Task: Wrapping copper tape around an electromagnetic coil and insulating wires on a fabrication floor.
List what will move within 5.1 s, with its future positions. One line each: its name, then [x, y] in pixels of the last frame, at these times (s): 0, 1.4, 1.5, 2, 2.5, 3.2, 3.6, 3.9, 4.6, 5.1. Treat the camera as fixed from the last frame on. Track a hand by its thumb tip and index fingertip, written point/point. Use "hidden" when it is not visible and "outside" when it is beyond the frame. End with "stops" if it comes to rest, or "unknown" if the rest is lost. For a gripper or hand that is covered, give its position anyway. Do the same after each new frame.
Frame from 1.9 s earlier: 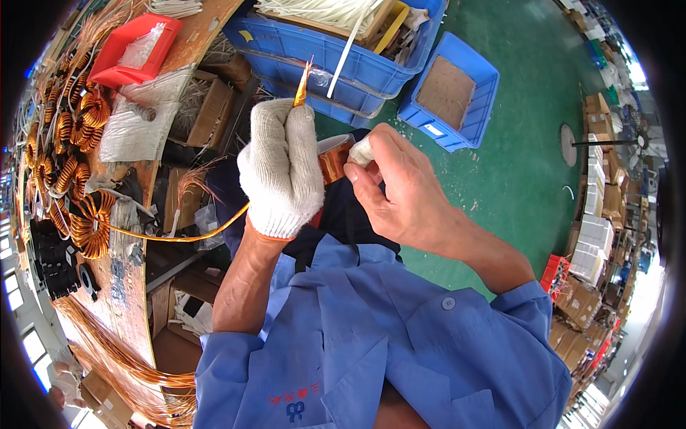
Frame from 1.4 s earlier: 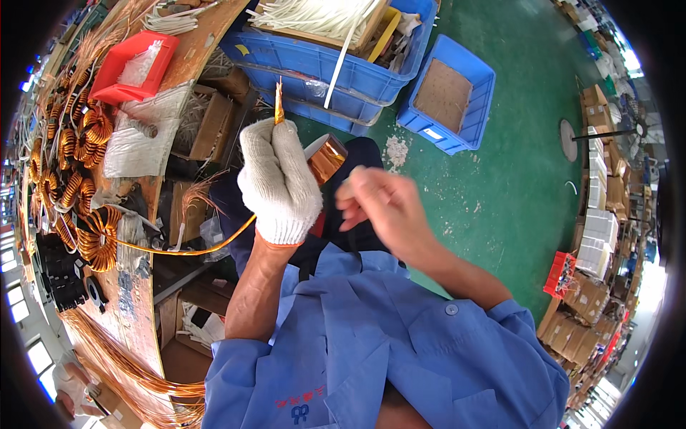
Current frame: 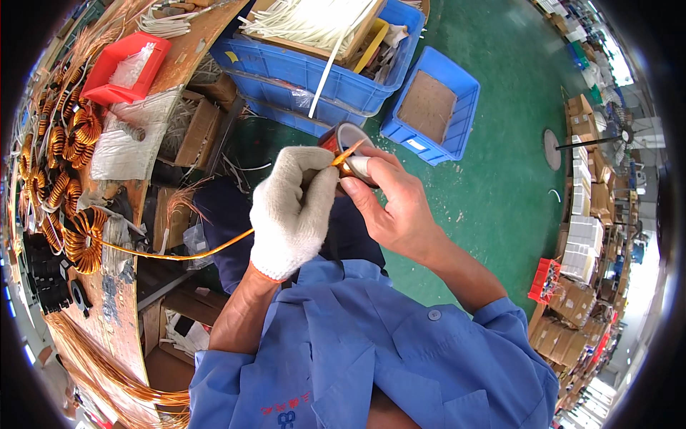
roll of copper-colored tape: [347, 148] [348, 169] [348, 176] [399, 150] [344, 168] [359, 186] [366, 105] [368, 129] [296, 175] [310, 190]
left hand: [326, 173]/[324, 160] [311, 166]/[318, 155] [308, 163]/[315, 153] [276, 161]/[282, 155] [312, 170]/[313, 137] [308, 170]/[317, 163] [321, 200]/[333, 193] [263, 141]/[273, 127] [250, 156]/[260, 154] [267, 172]/[266, 162]
right hand: [343, 185]/[353, 182] [350, 204]/[361, 154] [355, 202]/[362, 154] [452, 142]/[426, 99] [358, 199]/[366, 144] [406, 163]/[371, 138] [412, 95]/[382, 87] [410, 150]/[387, 102] [302, 233]/[295, 219] [324, 141]/[326, 148]

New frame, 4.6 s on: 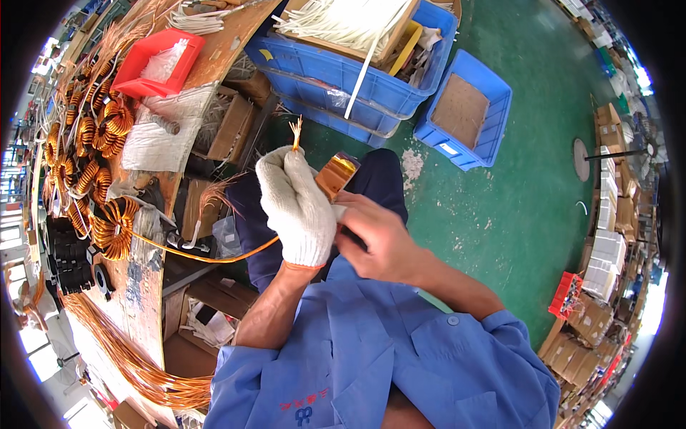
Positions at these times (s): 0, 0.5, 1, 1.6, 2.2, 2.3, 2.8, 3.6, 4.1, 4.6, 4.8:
roll of copper-colored tape: [334, 177] [342, 192] [336, 182] [392, 184] [388, 193] [390, 193] [420, 194] [400, 121] [357, 147] [266, 114] [269, 106]
copper coil with long taped lead wire: [116, 228] [131, 224] [125, 222] [126, 226] [125, 228] [127, 229] [129, 226] [133, 224] [111, 221] [110, 218] [110, 206]
left hand: [291, 156]/[300, 154] [308, 172]/[306, 162] [309, 171]/[305, 165] [382, 192]/[360, 145] [375, 202]/[375, 193] [371, 198]/[375, 194] [368, 191]/[373, 181] [375, 180]/[388, 163] [310, 135]/[323, 140] [205, 103]/[218, 104] [212, 98]/[230, 98]
right hand: [336, 233]/[332, 219] [362, 144]/[364, 151] [384, 165]/[344, 200] [395, 220]/[385, 190] [391, 233]/[385, 215] [391, 230]/[385, 212] [480, 183]/[436, 145] [521, 94]/[430, 66] [366, 165]/[376, 110] [271, 53]/[266, 69] outside

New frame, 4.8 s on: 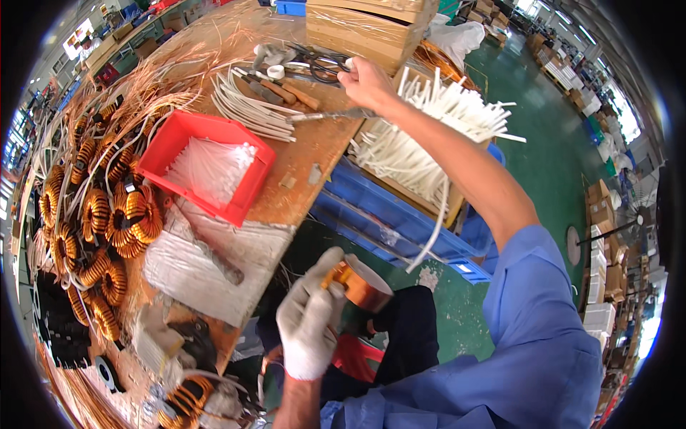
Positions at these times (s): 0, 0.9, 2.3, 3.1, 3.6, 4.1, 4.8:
roll of copper-colored tape: [363, 284] [341, 258] [333, 184] [301, 144] stops
copper coil with long taped lead wire: [187, 402] [185, 404] [187, 402] [199, 423] outside outside outside
black-handled scissors: [318, 66] [419, 195] [365, 72] [322, 78] stops
white insulating sleeve: [442, 214] [442, 214] [442, 214] [442, 214] [442, 214] [442, 214] [530, 376]
left hand: [320, 287]/[336, 285] [308, 265]/[309, 238] [292, 198]/[306, 193] [352, 271]/[367, 285] [445, 362]/[452, 355] [438, 385]/[440, 382] [462, 391]/[456, 397]
right hand: [343, 74]/[348, 71] [444, 207]/[416, 173] [374, 87]/[390, 65] [378, 287]/[346, 243] [529, 311]/[523, 322] [444, 288]/[441, 282] [468, 386]/[472, 381]

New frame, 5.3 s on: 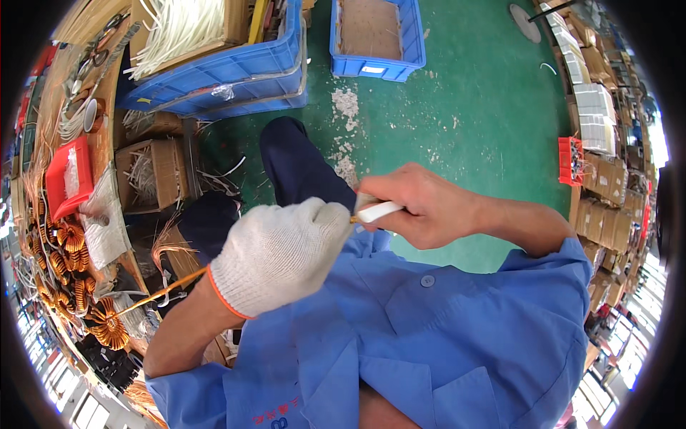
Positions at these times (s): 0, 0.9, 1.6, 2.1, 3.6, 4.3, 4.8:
white insulating sleeve: [384, 209] [393, 174] [451, 128] [394, 153] [181, 267] [237, 219] [239, 221]
left hand: [325, 232]/[326, 226] [322, 215]/[324, 204] [325, 216]/[326, 205] [268, 246]/[265, 238] [179, 286]/[179, 277] [194, 276]/[194, 268] [188, 285]/[187, 283]
right hand: [372, 220]/[373, 219] [399, 187]/[383, 159] [374, 202]/[367, 183] [336, 225]/[351, 207] [191, 267]/[194, 261] [229, 253]/[230, 247] [214, 273]/[215, 263]

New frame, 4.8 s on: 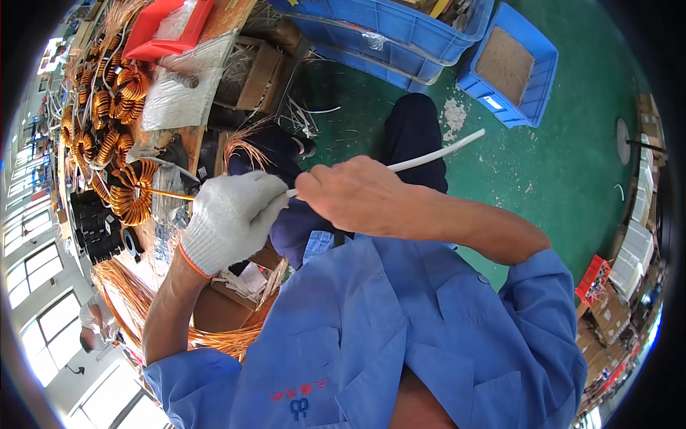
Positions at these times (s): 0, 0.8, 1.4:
white insulating sleeve: [391, 168] [348, 167] [328, 159]
left hand: [279, 200]/[278, 197] [208, 195]/[209, 189] [181, 194]/[186, 182]
right hand: [312, 202]/[319, 193] [267, 199]/[279, 187] [233, 198]/[242, 189]

